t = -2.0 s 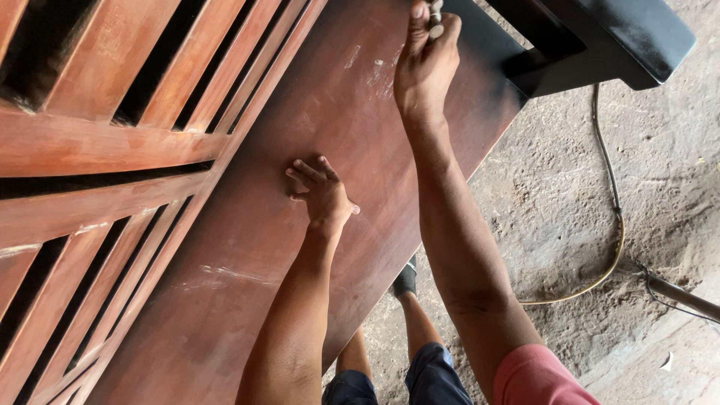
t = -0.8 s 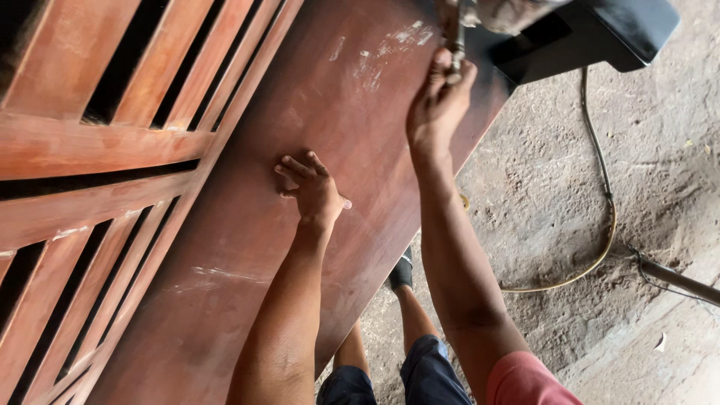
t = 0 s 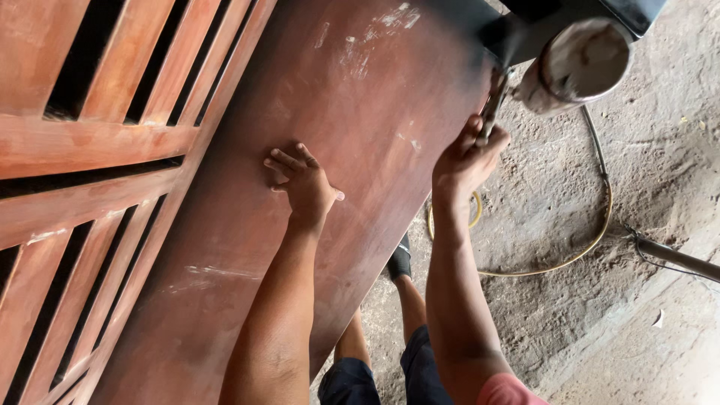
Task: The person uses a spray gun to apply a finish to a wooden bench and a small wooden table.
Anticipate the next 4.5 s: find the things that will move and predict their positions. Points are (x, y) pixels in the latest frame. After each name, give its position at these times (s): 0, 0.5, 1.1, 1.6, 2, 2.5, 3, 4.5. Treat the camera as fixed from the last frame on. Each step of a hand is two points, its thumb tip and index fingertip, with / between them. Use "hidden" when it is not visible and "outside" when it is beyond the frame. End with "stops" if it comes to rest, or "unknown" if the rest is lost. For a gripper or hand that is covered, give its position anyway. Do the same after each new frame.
metal spray gun with paint cup: (520, 88) (522, 154) outside outside outside outside outside outside
yellow air hose: (585, 252) (585, 252) (499, 341) (594, 318) (580, 267) (550, 271) (605, 189) hidden
left hand: (343, 197)/(296, 143) (347, 205)/(306, 151) (376, 350)/(368, 347) (443, 374)/(431, 364) (478, 312)/(457, 299) (464, 324)/(447, 317) (491, 280)/(481, 285) outside
right hand: (478, 118)/(486, 127) (502, 203)/(476, 188) outside/(667, 166) outside outside outside outside outside

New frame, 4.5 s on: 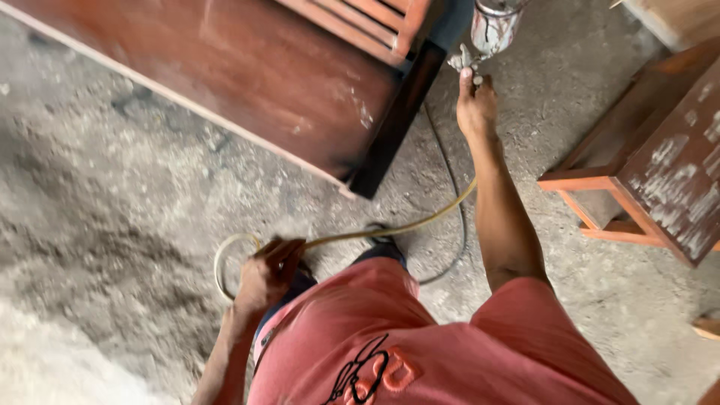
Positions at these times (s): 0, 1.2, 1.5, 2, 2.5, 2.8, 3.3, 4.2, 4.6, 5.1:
metal spray gun with paint cup: (478, 51) (468, 68) (481, 52) (442, 129) (454, 121) (482, 65) (460, 94) (501, 43) (445, 141) (503, 64)
yellow air hose: (394, 231) (480, 236) (487, 226) (502, 263) (494, 252) (496, 218) (500, 231) (502, 201) (512, 242) (499, 203)
left hand: (296, 252)/(300, 242) (394, 275)/(391, 269) (402, 270)/(396, 262) (400, 264)/(393, 255) (399, 257)/(394, 253) (408, 252)/(403, 248) (412, 253)/(405, 245) (413, 236)/(405, 227) (416, 239)/(409, 229) (417, 243)/(410, 242)
right hand: (465, 69)/(474, 76) (466, 91)/(471, 97) (478, 73)/(483, 82) (457, 150)/(457, 157) (463, 144)/(461, 154) (481, 83)/(481, 95) (470, 119)/(470, 128) (498, 67)/(498, 72) (465, 156)/(461, 168) (496, 82)/(488, 96)

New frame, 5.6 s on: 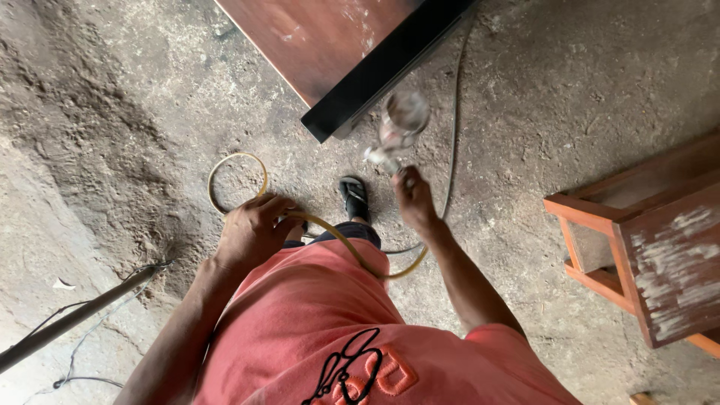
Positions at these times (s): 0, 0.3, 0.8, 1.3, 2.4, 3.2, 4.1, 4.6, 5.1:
metal spray gun with paint cup: (390, 144) (381, 141) (403, 112) (273, 30) outside outside outside outside outside
yellow air hose: (366, 264) (356, 267) (273, 257) (193, 195) outside outside outside outside outside
left hand: (300, 220)/(298, 210) (278, 227)/(274, 222) (99, 223)/(94, 209) outside outside outside outside outside outside
right hand: (398, 175)/(396, 180) (389, 176)/(388, 178) (369, 143)/(376, 141) (241, 65)/(258, 62) outside outside outside outside outside

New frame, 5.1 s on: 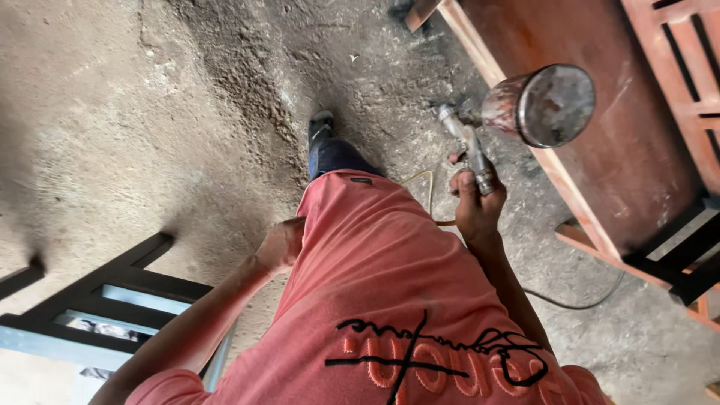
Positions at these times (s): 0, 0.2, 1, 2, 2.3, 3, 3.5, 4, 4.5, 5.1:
metal spray gun with paint cup: (484, 124) (486, 146) (513, 146) (422, 93) (398, 128) (455, 21) (446, 31) (433, 13) (446, 23) (427, 17)
yellow air hose: (430, 180) (430, 180) (430, 180) (352, 146) (326, 153) (378, 91) (379, 73) (375, 72) (383, 74) (375, 85)
left hand: (317, 245)/(312, 231) (323, 271)/(325, 260) (326, 295)/(328, 289) (320, 132)/(325, 127) (303, 212)/(313, 209) (356, 73)/(356, 72) (363, 46)/(364, 46) (360, 49)/(359, 50) (363, 49)/(364, 53) (370, 58)/(371, 58)
right hand: (469, 166)/(460, 152) (469, 197)/(461, 180) (492, 186)/(477, 179) (397, 110)/(393, 113) (350, 153)/(347, 152) (432, 40)/(432, 33) (423, 43)/(430, 44) (410, 32)/(418, 34) (422, 37)/(430, 40) (410, 30)/(422, 34)

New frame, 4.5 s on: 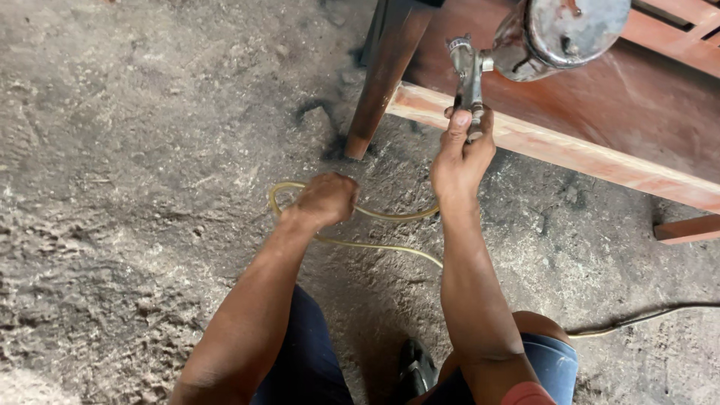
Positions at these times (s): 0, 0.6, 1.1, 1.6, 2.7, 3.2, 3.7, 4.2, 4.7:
metal spray gun with paint cup: (486, 63) (395, 114) (363, 150) (392, 129) (389, 142) (368, 163) (433, 95) (433, 106) (399, 163)
yellow air hose: (394, 217) (382, 240) (370, 256) (389, 251) (395, 250) (392, 248) (411, 241) (410, 229) (409, 247)
left hand: (341, 206)/(347, 209) (352, 212)/(352, 211) (343, 233)/(342, 229) (350, 208)/(348, 208) (364, 217)/(363, 215) (360, 220)/(361, 220) (360, 210)/(361, 211) (365, 206)/(367, 210) (378, 217)/(377, 217)
right hand: (462, 110)/(457, 115) (384, 142)/(399, 139) (358, 176)/(373, 179) (385, 161)/(398, 164) (389, 169)/(400, 173) (367, 187)/(384, 188) (429, 135)/(438, 134) (431, 148)/(442, 138) (399, 186)/(409, 180)

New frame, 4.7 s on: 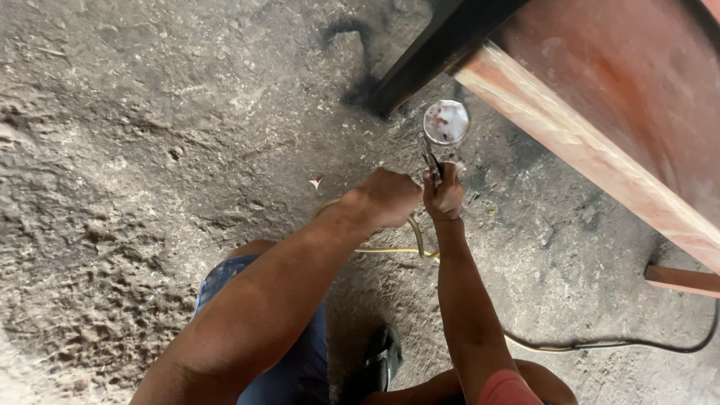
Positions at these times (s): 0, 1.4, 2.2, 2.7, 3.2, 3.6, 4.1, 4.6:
metal spray gun with paint cup: (436, 142) (630, 71) (427, 121) (422, 121) (388, 122) (531, 77) (618, 89) (514, 139)
yellow air hose: (422, 252) (469, 254) (419, 261) (389, 259) (392, 261) (452, 264) (432, 252) (444, 290)
left hand: (397, 209)/(396, 207) (408, 203)/(418, 198) (380, 206)/(380, 207) (372, 213)/(365, 214) (364, 213)/(363, 208) (385, 214)/(387, 216) (382, 217)/(374, 221) (402, 255)/(397, 253)
right hand: (427, 170)/(439, 165) (592, 143)/(596, 137) (415, 151)/(430, 154) (411, 150)/(414, 155) (374, 147)/(396, 151) (516, 128)/(520, 130) (568, 142)/(554, 134) (502, 181)/(491, 171)

